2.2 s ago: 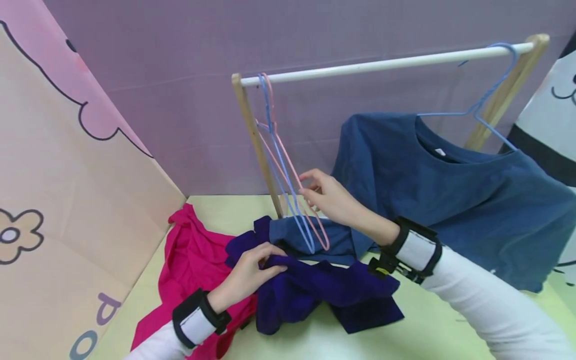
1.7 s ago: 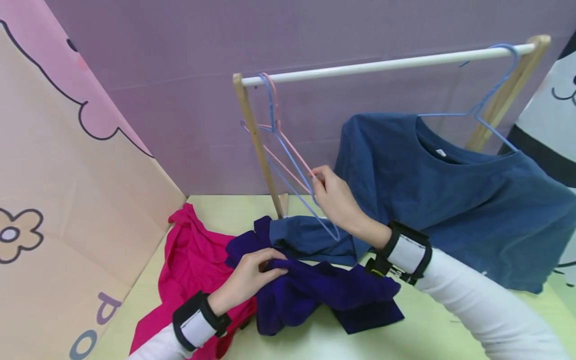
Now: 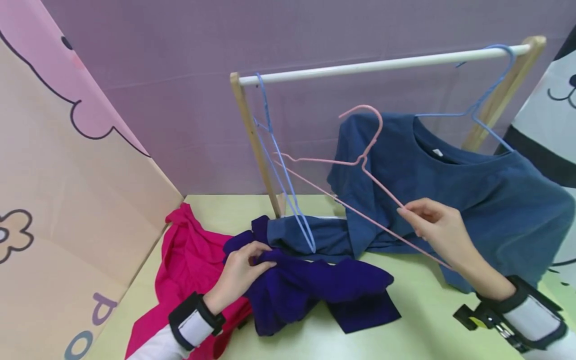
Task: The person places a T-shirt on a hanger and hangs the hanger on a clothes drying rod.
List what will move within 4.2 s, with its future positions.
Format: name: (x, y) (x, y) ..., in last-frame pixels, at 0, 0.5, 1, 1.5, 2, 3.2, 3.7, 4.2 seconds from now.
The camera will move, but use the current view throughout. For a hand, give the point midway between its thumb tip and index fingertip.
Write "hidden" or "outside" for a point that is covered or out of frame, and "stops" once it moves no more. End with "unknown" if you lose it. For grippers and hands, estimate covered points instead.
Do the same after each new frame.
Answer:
pink wire hanger: (363, 161) (388, 199) (410, 221) (407, 231) (378, 246) (313, 258) (301, 256) (295, 246)
dark purple T-shirt: (304, 282) (303, 280) (303, 283) (304, 289) (305, 295) (310, 285) (308, 287) (308, 282)
left hand: (275, 259) (271, 256) (274, 257) (287, 270) (297, 278) (313, 265) (302, 265) (296, 256)
right hand: (402, 212) (438, 244) (473, 261) (470, 266) (441, 274) (368, 283) (384, 275) (361, 277)

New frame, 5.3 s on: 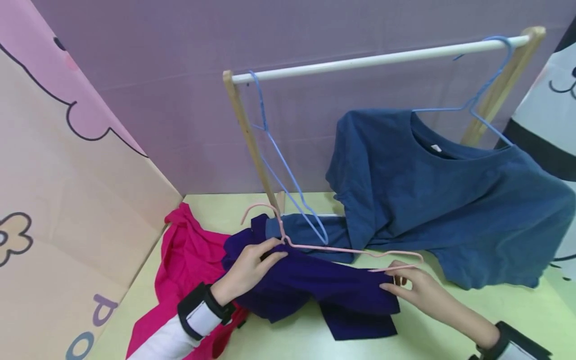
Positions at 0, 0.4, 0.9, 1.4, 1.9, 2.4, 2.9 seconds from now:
pink wire hanger: (285, 241) (276, 243) (289, 248) (293, 251) (298, 258) (306, 266) (316, 270)
dark purple T-shirt: (311, 281) (312, 281) (312, 282) (311, 285) (312, 290) (308, 297) (312, 300)
left hand: (286, 252) (278, 257) (286, 261) (290, 262) (293, 268) (301, 276) (309, 279)
right hand: (382, 284) (403, 277) (394, 263) (382, 262) (382, 284) (366, 287) (367, 289)

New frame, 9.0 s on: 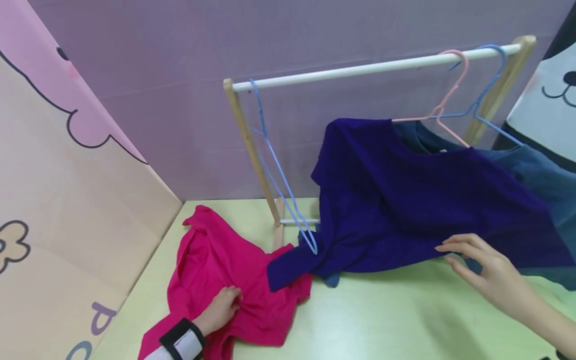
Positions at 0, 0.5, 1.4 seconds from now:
bright pink T-shirt: (229, 281) (244, 289) hidden
left hand: (242, 304) (248, 264) unknown

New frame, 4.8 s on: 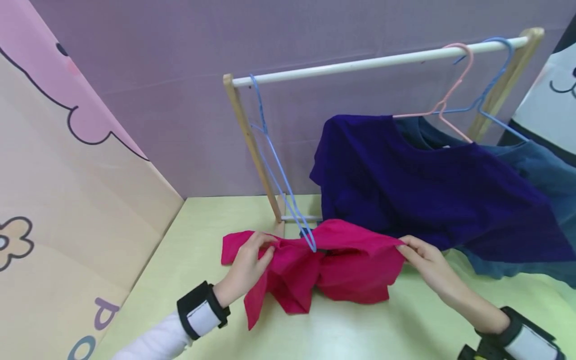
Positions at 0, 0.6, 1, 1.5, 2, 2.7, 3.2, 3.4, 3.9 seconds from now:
bright pink T-shirt: (319, 265) (331, 268) (329, 262) (328, 268) (327, 269) (325, 271) (325, 271) (326, 270) hidden
left hand: (278, 246) (273, 223) (277, 223) (285, 238) (287, 235) (286, 231) (288, 239) (288, 242) unknown
right hand: (394, 248) (400, 229) (400, 222) (399, 227) (376, 213) (294, 189) (292, 177) (301, 167) unknown

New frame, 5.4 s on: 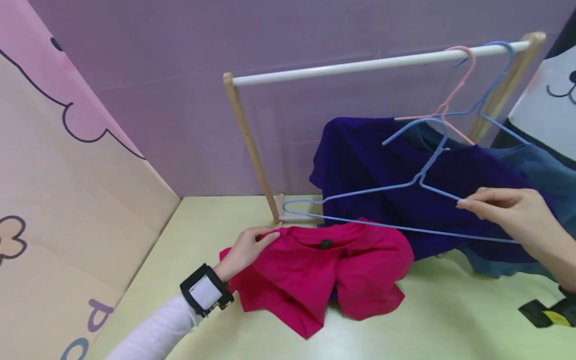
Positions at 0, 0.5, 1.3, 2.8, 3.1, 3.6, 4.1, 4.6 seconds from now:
bright pink T-shirt: (324, 270) (324, 271) (324, 275) (318, 281) stops
blue wire hanger: (421, 177) (419, 200) (360, 223) (310, 234) (306, 231) (299, 227) (292, 226) (298, 227)
left hand: (282, 233) (282, 239) (295, 253) (301, 244) (299, 243) (292, 237) (285, 236) (291, 237)
right hand: (461, 205) (465, 220) (404, 237) (381, 251) (376, 267) (399, 269) (417, 266) (393, 268)

